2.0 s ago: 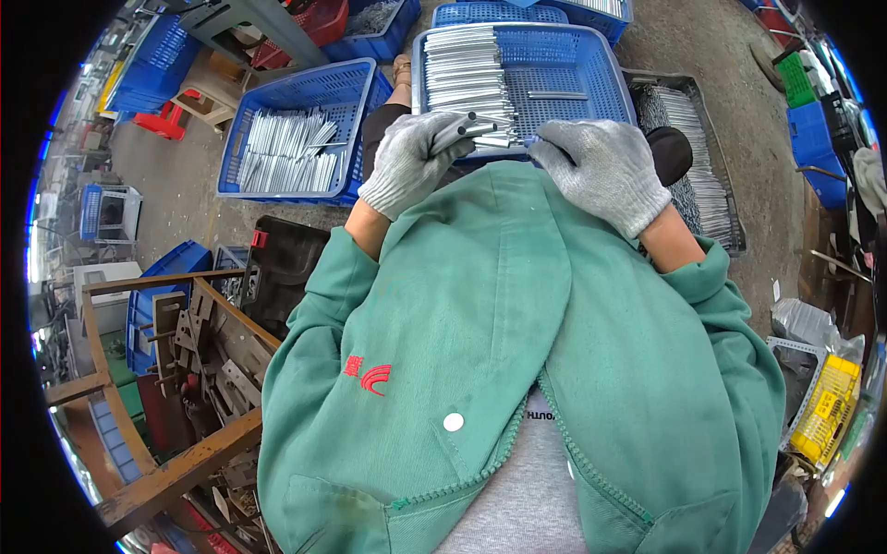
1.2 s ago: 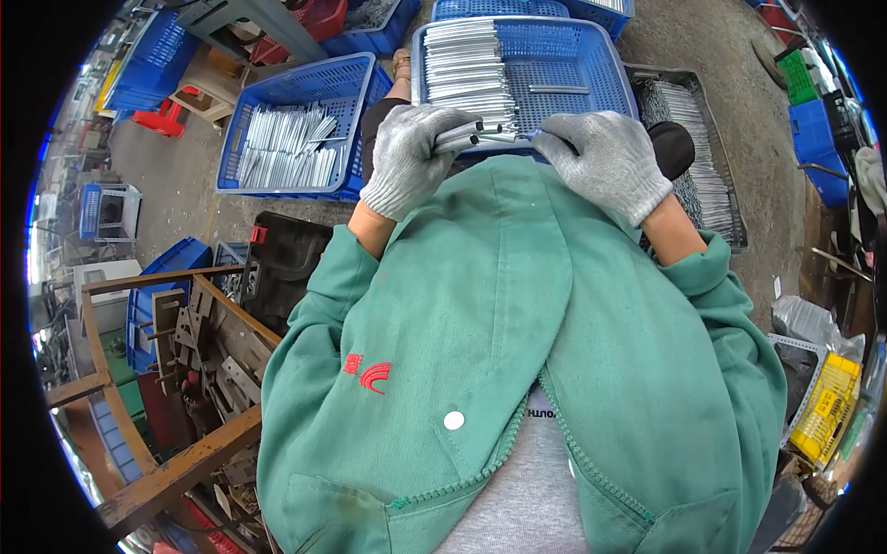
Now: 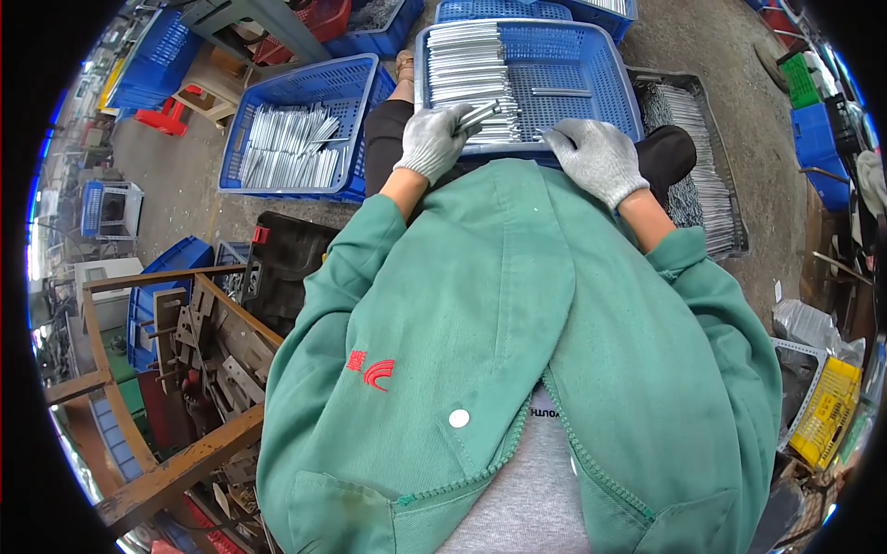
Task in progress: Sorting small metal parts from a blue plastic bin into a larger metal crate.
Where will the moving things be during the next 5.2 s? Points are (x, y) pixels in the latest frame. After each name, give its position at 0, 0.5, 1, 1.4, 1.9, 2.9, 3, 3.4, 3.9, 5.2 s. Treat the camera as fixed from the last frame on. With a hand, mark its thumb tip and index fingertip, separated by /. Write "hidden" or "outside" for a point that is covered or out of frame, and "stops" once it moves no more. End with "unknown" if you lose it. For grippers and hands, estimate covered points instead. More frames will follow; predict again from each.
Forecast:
small bunch of silver metal tubes: (473, 118) (470, 113) (464, 116) (472, 125) (475, 130) (474, 119) (474, 115) (476, 118) (464, 112) (480, 137)
left hand: (470, 127)/(468, 114) (466, 127)/(466, 115) (467, 132)/(472, 125) (480, 135)/(482, 119) (487, 135)/(484, 118) (483, 131)/(476, 117) (481, 130)/(474, 118) (476, 125)/(470, 117) (478, 129)/(474, 123) (480, 139)/(488, 121)

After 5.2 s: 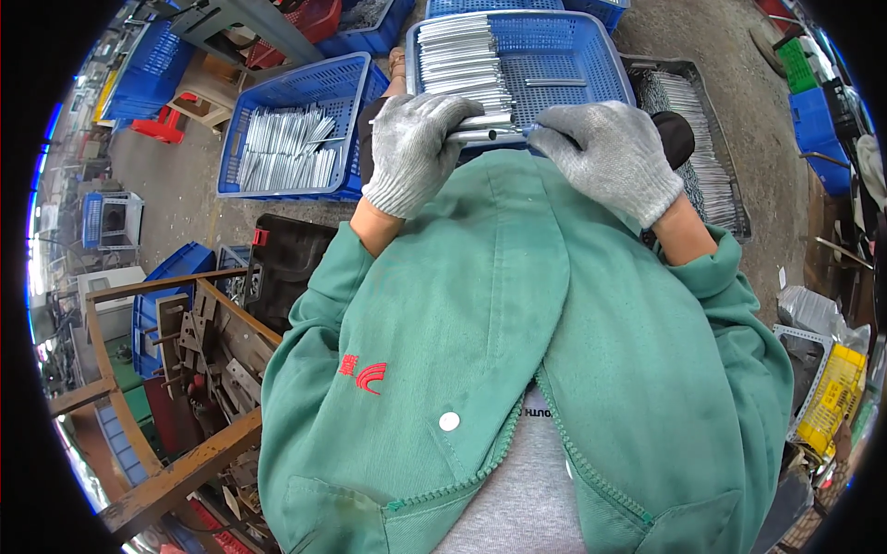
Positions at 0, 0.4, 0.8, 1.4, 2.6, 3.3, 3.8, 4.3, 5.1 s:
blue-handled deburring tool: (531, 130) (531, 132) (546, 120) (548, 130) (541, 132) (538, 131) (553, 125) (548, 133) (543, 129)
small bunch of silver metal tubes: (471, 129) (471, 129) (464, 99) (468, 91) (467, 147) (469, 138) (470, 132) (478, 155) (484, 156)
left hand: (472, 132)/(478, 113) (480, 134)/(480, 114) (465, 108)/(462, 102) (476, 103)/(468, 100) (471, 145)/(479, 125) unknown
right hand: (541, 138)/(551, 131) (540, 140)/(550, 132) (551, 121)/(556, 122) (555, 135)/(562, 135) (552, 136)/(559, 128) (551, 138)/(560, 129) (555, 134)/(564, 122) (557, 144)/(563, 126) (548, 129)/(562, 126)

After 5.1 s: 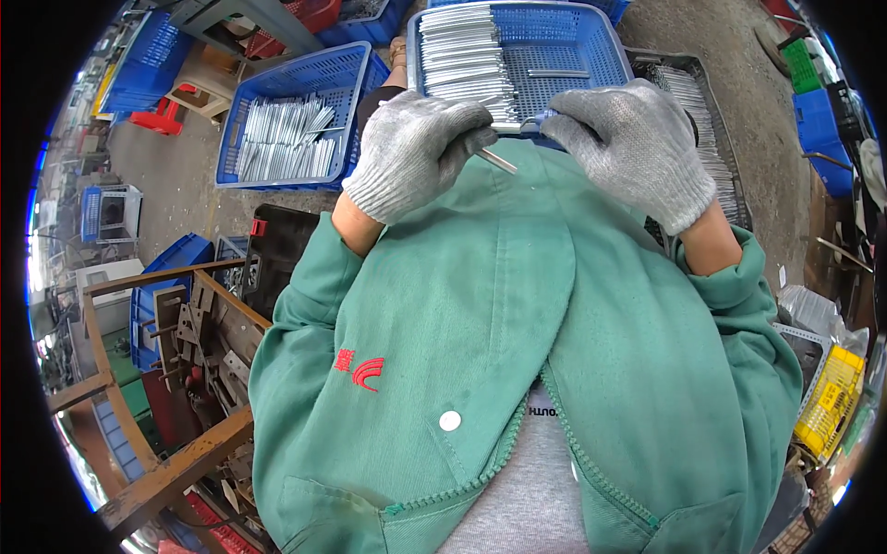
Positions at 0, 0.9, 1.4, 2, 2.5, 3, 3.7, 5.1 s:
blue-handled deburring tool: (546, 118) (537, 118) (601, 74) (660, 87) (672, 98) (670, 95) (672, 94) (499, 97)
small bunch of silver metal tubes: (485, 145) (483, 138) (472, 80) hidden hidden hidden hidden hidden
larger bunch of silver metal tubes: (559, 73) (559, 73) (559, 73) (559, 73) (559, 73) (561, 84) (581, 140) (420, 25)
left hand: (492, 142)/(477, 122) (486, 124)/(480, 112) (481, 81)/(473, 73) (473, 128)/(483, 96) (487, 114)/(498, 79) (570, 102)/(561, 80) (595, 140)/(577, 146) (449, 42)/(458, 30)
right hand: (551, 118)/(566, 115) (546, 125)/(552, 110) (607, 79)/(610, 81) (659, 91)/(665, 86) (666, 96)/(674, 92) (666, 93)/(673, 90) (667, 91)/(674, 89) (507, 102)/(521, 105)

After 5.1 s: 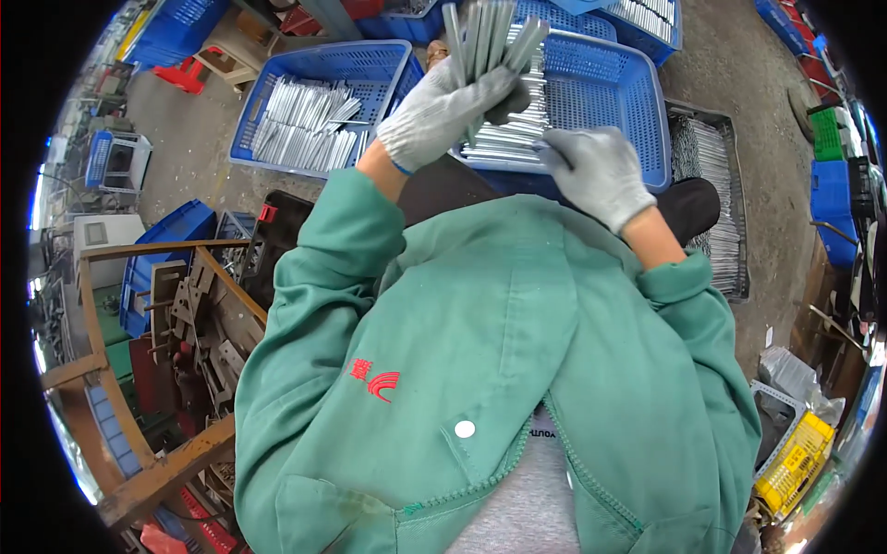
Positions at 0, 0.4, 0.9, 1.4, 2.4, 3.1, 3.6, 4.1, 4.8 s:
blue-handled deburring tool: (543, 145) (587, 166) (562, 178) (557, 179) (551, 190) (571, 180) (576, 180) (571, 200) (568, 192)
larger bunch of silver metal tubes: (485, 58) (452, 136) (446, 159) (441, 166) (444, 169) (449, 155) (453, 148) (458, 165) (467, 175)
left hand: (513, 89)/(523, 75) (469, 172)/(464, 148) (466, 193)/(461, 175) (447, 187)/(455, 176) (441, 182)/(452, 178) (463, 191)/(466, 169) (471, 184)/(472, 175) (476, 196)/(470, 196) (483, 204)/(474, 186)
right hand: (550, 153)/(562, 157) (600, 185)/(598, 159) (582, 186)/(583, 172) (579, 187)/(581, 177) (566, 195)/(570, 186) (583, 195)/(585, 181) (591, 195)/(592, 176) (591, 207)/(586, 188) (587, 203)/(588, 188)

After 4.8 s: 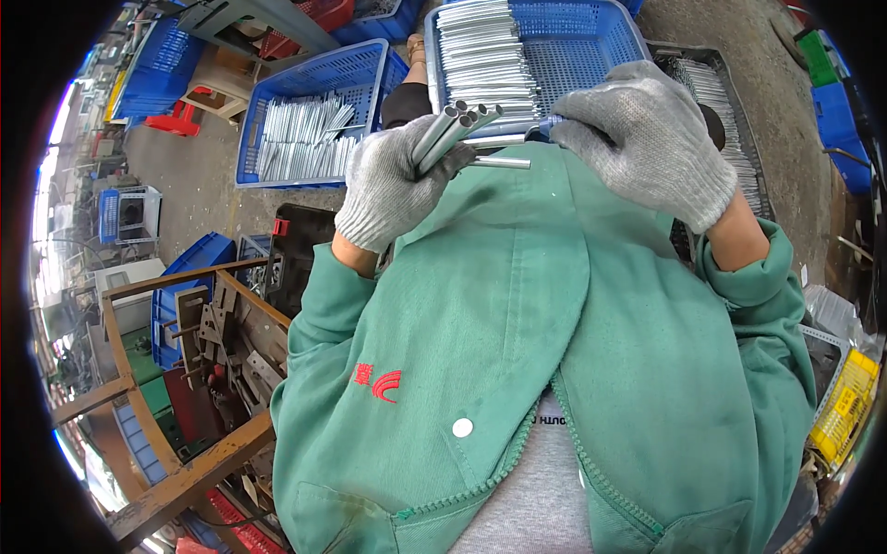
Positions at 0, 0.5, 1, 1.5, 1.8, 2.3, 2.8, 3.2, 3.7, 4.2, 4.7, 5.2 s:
blue-handled deburring tool: (550, 125) (548, 125) (548, 121) (581, 92) (578, 98) (569, 104) (562, 111) (564, 113) (561, 118) (558, 126) (581, 110) (565, 111)
larger bunch of silver metal tubes: (449, 134) (447, 137) (450, 131) (499, 85) (498, 95) (458, 96) (464, 118) (467, 119) (462, 120) (459, 122) (454, 108) (467, 116)
left hand: (469, 158)/(457, 142) (469, 159)/(458, 142) (467, 146)/(457, 130) (502, 94)/(481, 99) (494, 101)/(485, 95) (479, 119)/(473, 98) (480, 143)/(478, 118) (478, 132)/(478, 104) (465, 132)/(482, 103) (468, 134)/(473, 108) (481, 129)/(478, 123) (491, 142)/(485, 139)
right hand: (572, 131)/(571, 117) (568, 128)/(565, 114) (565, 126)/(565, 115) (593, 97)/(593, 103) (592, 100)/(592, 103) (583, 114)/(587, 101) (576, 116)/(579, 108) (581, 119)/(586, 109) (577, 121)/(584, 115) (578, 131)/(580, 123) (595, 114)/(597, 106) (585, 124)/(586, 107)

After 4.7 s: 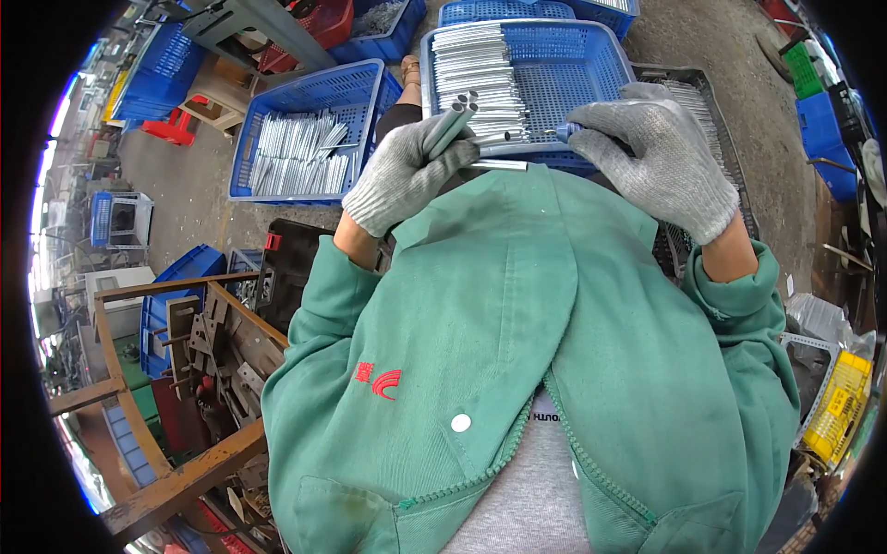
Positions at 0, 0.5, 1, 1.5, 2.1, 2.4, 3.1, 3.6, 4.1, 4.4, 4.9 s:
blue-handled deburring tool: (567, 132) (552, 133) (550, 130) (549, 126) (563, 91) (569, 104) (561, 117) (549, 139) stops
larger bunch of silver metal tubes: (449, 129) (460, 137) (468, 140) (469, 139) (470, 104) (487, 108) (465, 113) (464, 142) (479, 152) stops
left hand: (474, 150)/(471, 144) (483, 162)/(477, 159) (465, 160)/(465, 137) (459, 153)/(468, 133) (472, 125)/(465, 117) (487, 118)/(475, 117) (476, 128)/(471, 115) (474, 161)/(474, 146) (482, 157)/(481, 133) stops
right hand: (580, 136)/(581, 128) (570, 144)/(572, 129) (569, 138)/(574, 128) (566, 133)/(573, 128) (571, 106)/(577, 105) (580, 105)/(588, 116) (577, 129)/(576, 120) (565, 147)/(566, 132) (563, 142)/(570, 131) (559, 155)/(567, 143) (563, 149)/(568, 139)

